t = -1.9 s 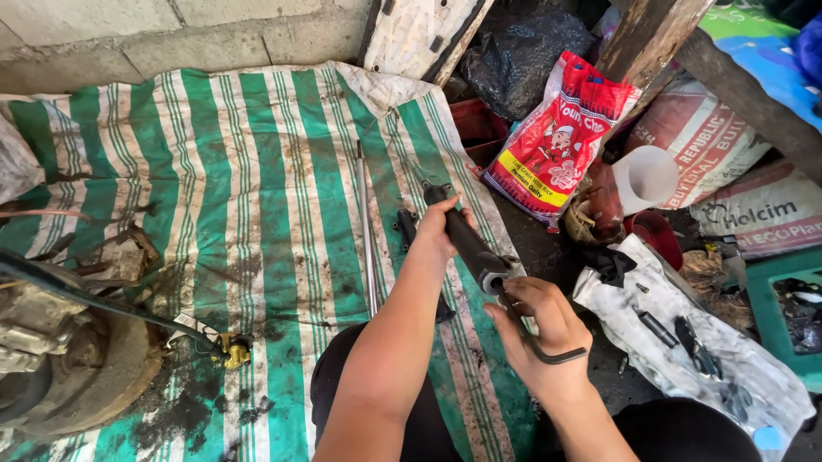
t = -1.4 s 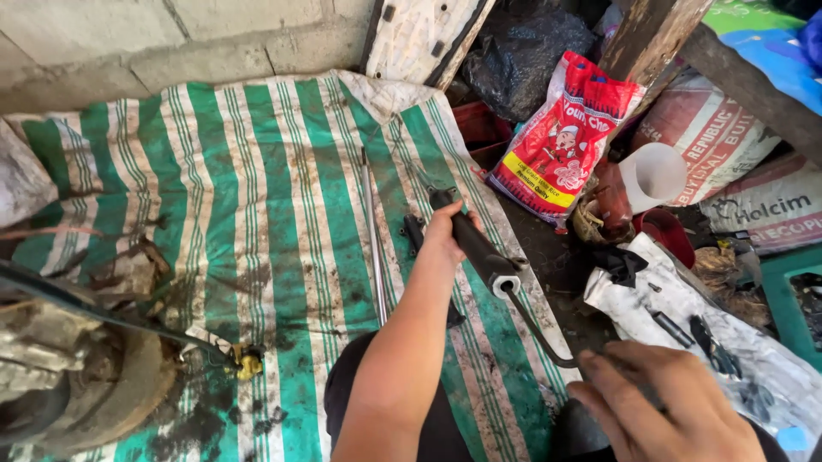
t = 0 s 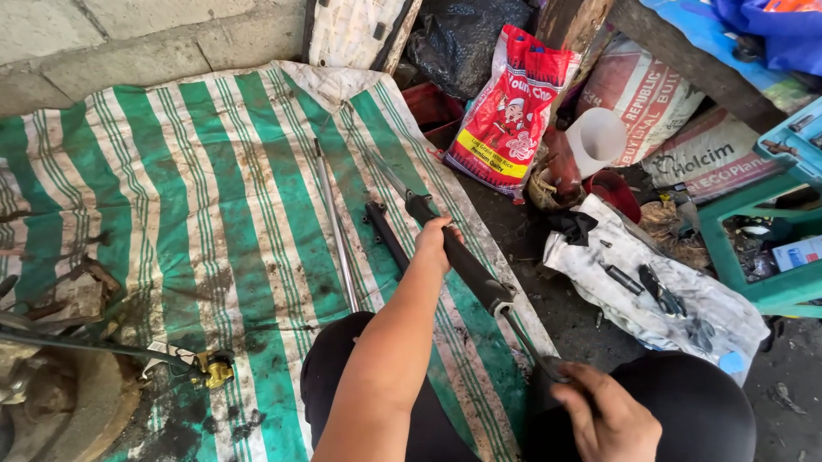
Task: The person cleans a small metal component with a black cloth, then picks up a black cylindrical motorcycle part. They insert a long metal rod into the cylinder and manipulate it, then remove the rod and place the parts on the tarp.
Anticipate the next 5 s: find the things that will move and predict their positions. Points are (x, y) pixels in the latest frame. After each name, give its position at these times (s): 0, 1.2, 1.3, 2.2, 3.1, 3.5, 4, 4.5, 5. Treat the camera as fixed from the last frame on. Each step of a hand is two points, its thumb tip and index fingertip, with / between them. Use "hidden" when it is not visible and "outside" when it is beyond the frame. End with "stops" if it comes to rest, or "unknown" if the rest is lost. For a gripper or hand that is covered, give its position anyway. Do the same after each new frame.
right hand: (559, 385)/(568, 371) (568, 367)/(568, 360) (553, 376)/(562, 364) (529, 394)/(538, 361) (551, 375)/(554, 352) (519, 405)/(532, 364) (569, 371)/(552, 374) (544, 381)/(532, 375) (524, 412)/(530, 358)

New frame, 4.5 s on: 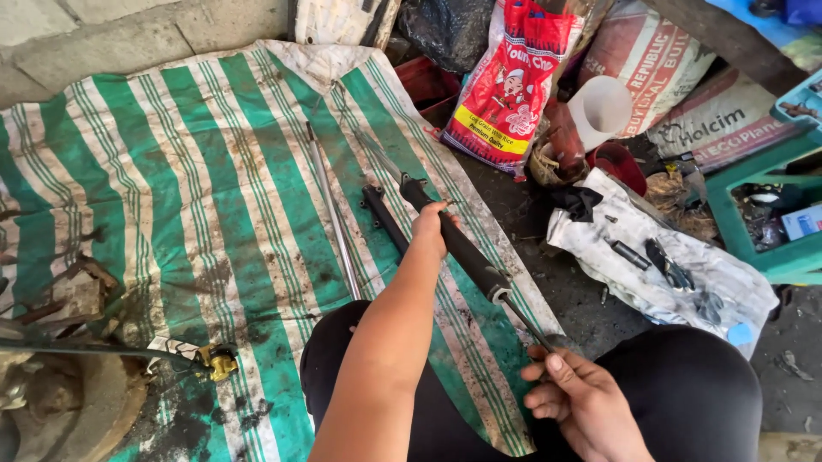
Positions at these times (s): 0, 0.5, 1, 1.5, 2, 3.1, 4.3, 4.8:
L-shaped hex key: (534, 331) (528, 331) (539, 333) (530, 322) (531, 323) (532, 326) (514, 315) (520, 299)
right hand: (550, 361)/(536, 355) (530, 394)/(534, 339) (584, 333)/(545, 344) (549, 357)/(560, 339) (521, 385)/(536, 346) (551, 362)/(563, 329) (504, 398)/(531, 376) (501, 375)/(504, 337)

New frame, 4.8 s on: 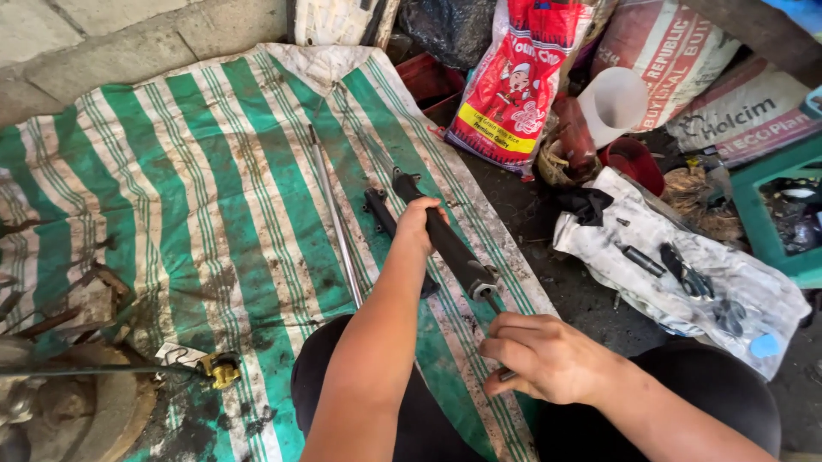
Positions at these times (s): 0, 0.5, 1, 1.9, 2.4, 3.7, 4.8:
assembled fork leg (black housing with chrome tube): (410, 194) (408, 190) (408, 199) (429, 255) (431, 260) (420, 264) (429, 260)
L-shaped hex key: (502, 314) (505, 317) (767, 216) (693, 256) (664, 252) (689, 266) (689, 266)
left hand: (440, 200)/(437, 204) (437, 196)/(433, 200) (436, 209)/(434, 214) (458, 284)/(437, 287) (458, 277)/(445, 287) (412, 277)/(398, 272) (370, 304)/(353, 306)
right hand: (483, 392)/(487, 353) (492, 409)/(521, 395) (776, 218)/(758, 221) (664, 281)/(666, 279) (666, 248)/(669, 249) (433, 312)/(450, 298) (400, 280)/(417, 266)

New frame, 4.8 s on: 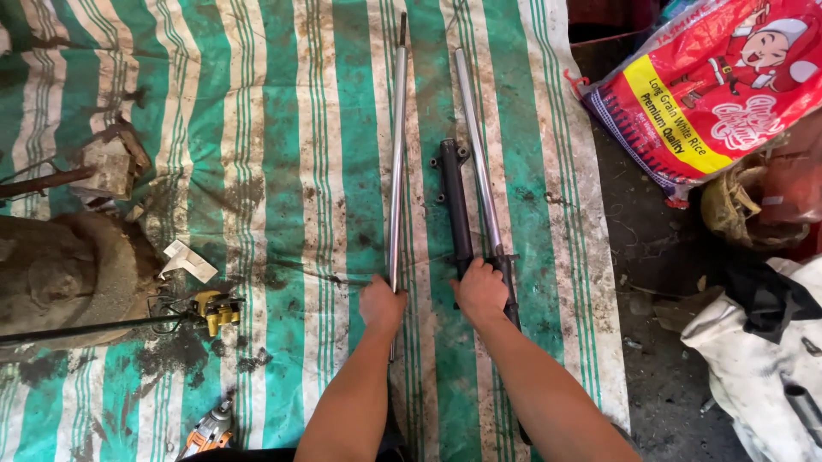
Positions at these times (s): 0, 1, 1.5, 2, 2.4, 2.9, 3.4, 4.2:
black outer fork housing: (457, 212) (569, 452) outside outside outside outside outside outside
long chrome inner fork tube with rod tip: (397, 186) (397, 163) (360, 231) (344, 215) outside (471, 136) (659, 248) (418, 298)
left hand: (403, 293)/(383, 287) (392, 136)/(403, 143) (379, 163)/(400, 189) (427, 224)/(416, 220) (427, 184)/(424, 159) (494, 198)/(470, 192) (452, 252)/(428, 229) (359, 263)/(343, 243)
right hand: (449, 282)/(476, 273) (550, 382)/(559, 376) outside outside outside outside outside outside

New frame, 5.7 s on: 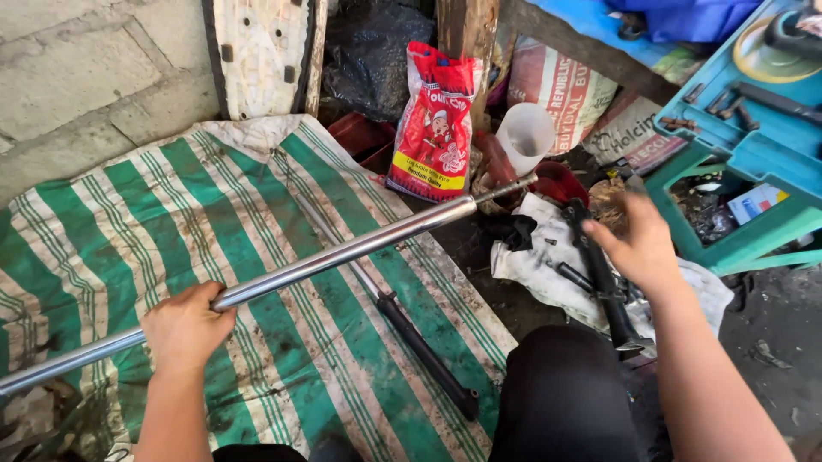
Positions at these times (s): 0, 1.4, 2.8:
long chrome inner fork tube with rod tip: (276, 278) (348, 311) (340, 278)
left hand: (222, 299)/(220, 300) (336, 285)/(342, 282) (315, 258)/(309, 256)
right hand: (583, 232)/(607, 205) outside/(491, 448) (432, 288)/(432, 320)

